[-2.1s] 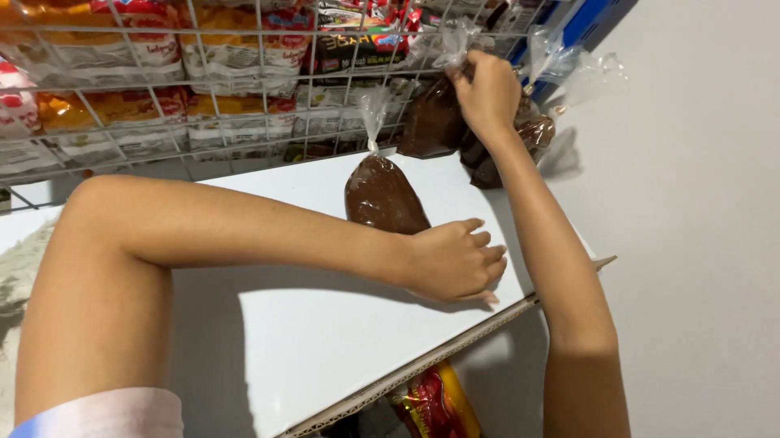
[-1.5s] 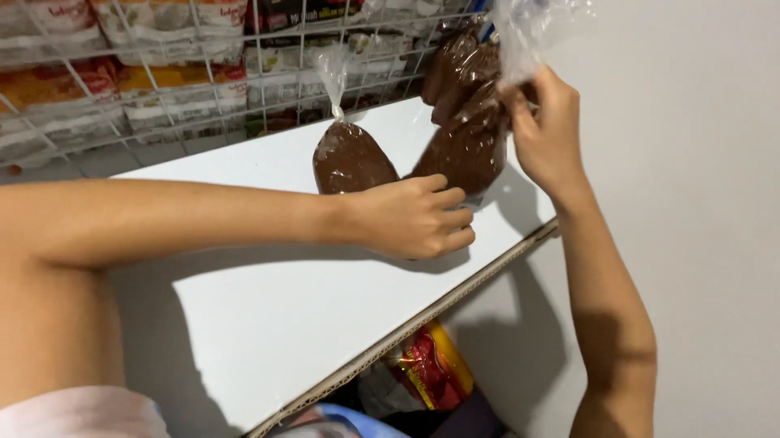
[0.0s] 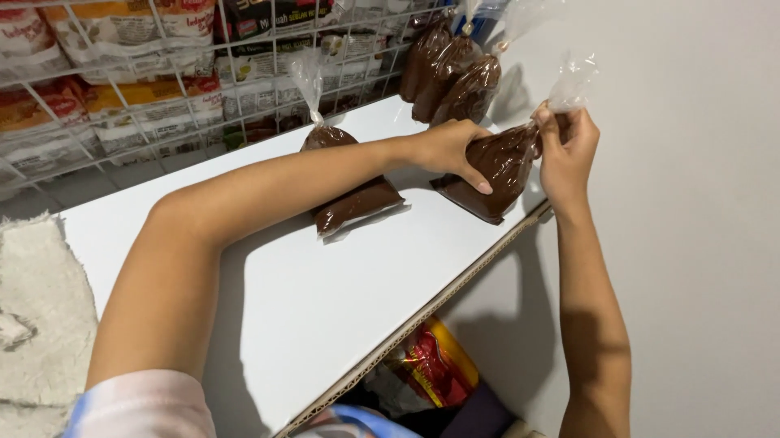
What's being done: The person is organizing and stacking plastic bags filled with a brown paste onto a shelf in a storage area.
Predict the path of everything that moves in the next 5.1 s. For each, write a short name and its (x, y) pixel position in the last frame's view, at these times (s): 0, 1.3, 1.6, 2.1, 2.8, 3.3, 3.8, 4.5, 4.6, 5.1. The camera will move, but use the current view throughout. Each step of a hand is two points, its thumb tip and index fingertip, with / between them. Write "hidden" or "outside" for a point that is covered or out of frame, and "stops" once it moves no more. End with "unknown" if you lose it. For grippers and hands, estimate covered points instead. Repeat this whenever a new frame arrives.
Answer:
knotted plastic bag of brown paste: (497, 170) (489, 116) (483, 117) (491, 133) stops
knotted plastic bag of brown paste: (350, 185) (350, 185) (350, 185) (350, 185) (350, 185) (344, 168) (336, 126) (526, 154) (519, 151) (517, 139)
left hand: (492, 199)/(498, 161) (503, 166)/(513, 150) (493, 170)/(498, 144) (494, 201)/(505, 191) (483, 143)/(504, 129) (468, 167)/(492, 153) (480, 230)/(507, 219) (496, 227)/(493, 222) (501, 234)/(498, 223) (518, 186)/(524, 167)
right hand: (544, 103)/(538, 115) (545, 60)/(540, 59) (552, 111)/(568, 96) (546, 130)/(542, 155) (461, 132)/(462, 117) (315, 130)/(334, 131) (436, 66)/(425, 80) (593, 87)/(571, 105) (573, 89)/(555, 108) (546, 75)/(544, 99)

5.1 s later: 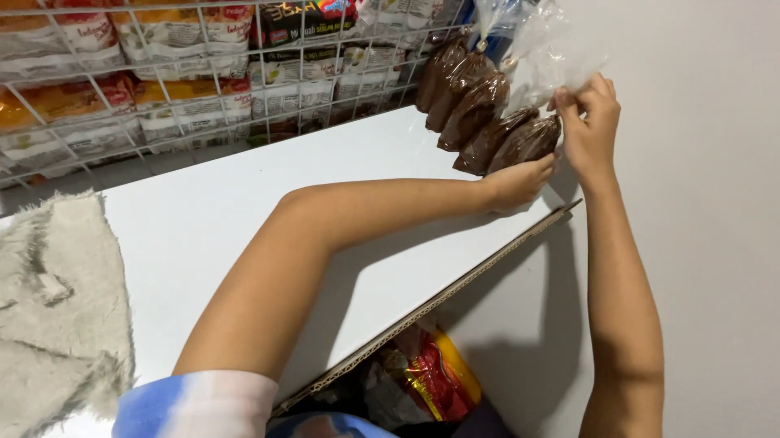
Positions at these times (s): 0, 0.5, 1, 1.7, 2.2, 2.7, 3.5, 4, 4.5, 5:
knotted plastic bag of brown paste: (489, 141) (489, 141) (489, 141) (489, 141) (498, 112) (507, 114) (519, 110) (513, 117) (506, 118) (524, 112)
knotted plastic bag of brown paste: (524, 146) (525, 136) (522, 138) (536, 143) (534, 140) (538, 141) (529, 151) (527, 153) (529, 146) (552, 134)
left hand: (527, 197)/(535, 179) (520, 188)/(527, 172) (527, 192)/(529, 189) (500, 202)/(510, 197) (496, 200)/(507, 194) (497, 197)/(512, 194) (469, 164)/(508, 185) (469, 161)/(506, 185) (475, 164)/(507, 181) (508, 180)/(515, 172)
right hand: (558, 89)/(555, 111) (558, 78)/(553, 89) (554, 103)/(543, 111) (600, 103)/(535, 105) (559, 84)/(513, 86) (546, 86)/(509, 91) (535, 63)/(495, 86) (524, 81)/(497, 97) (552, 71)/(510, 83) (690, 136)/(668, 141)

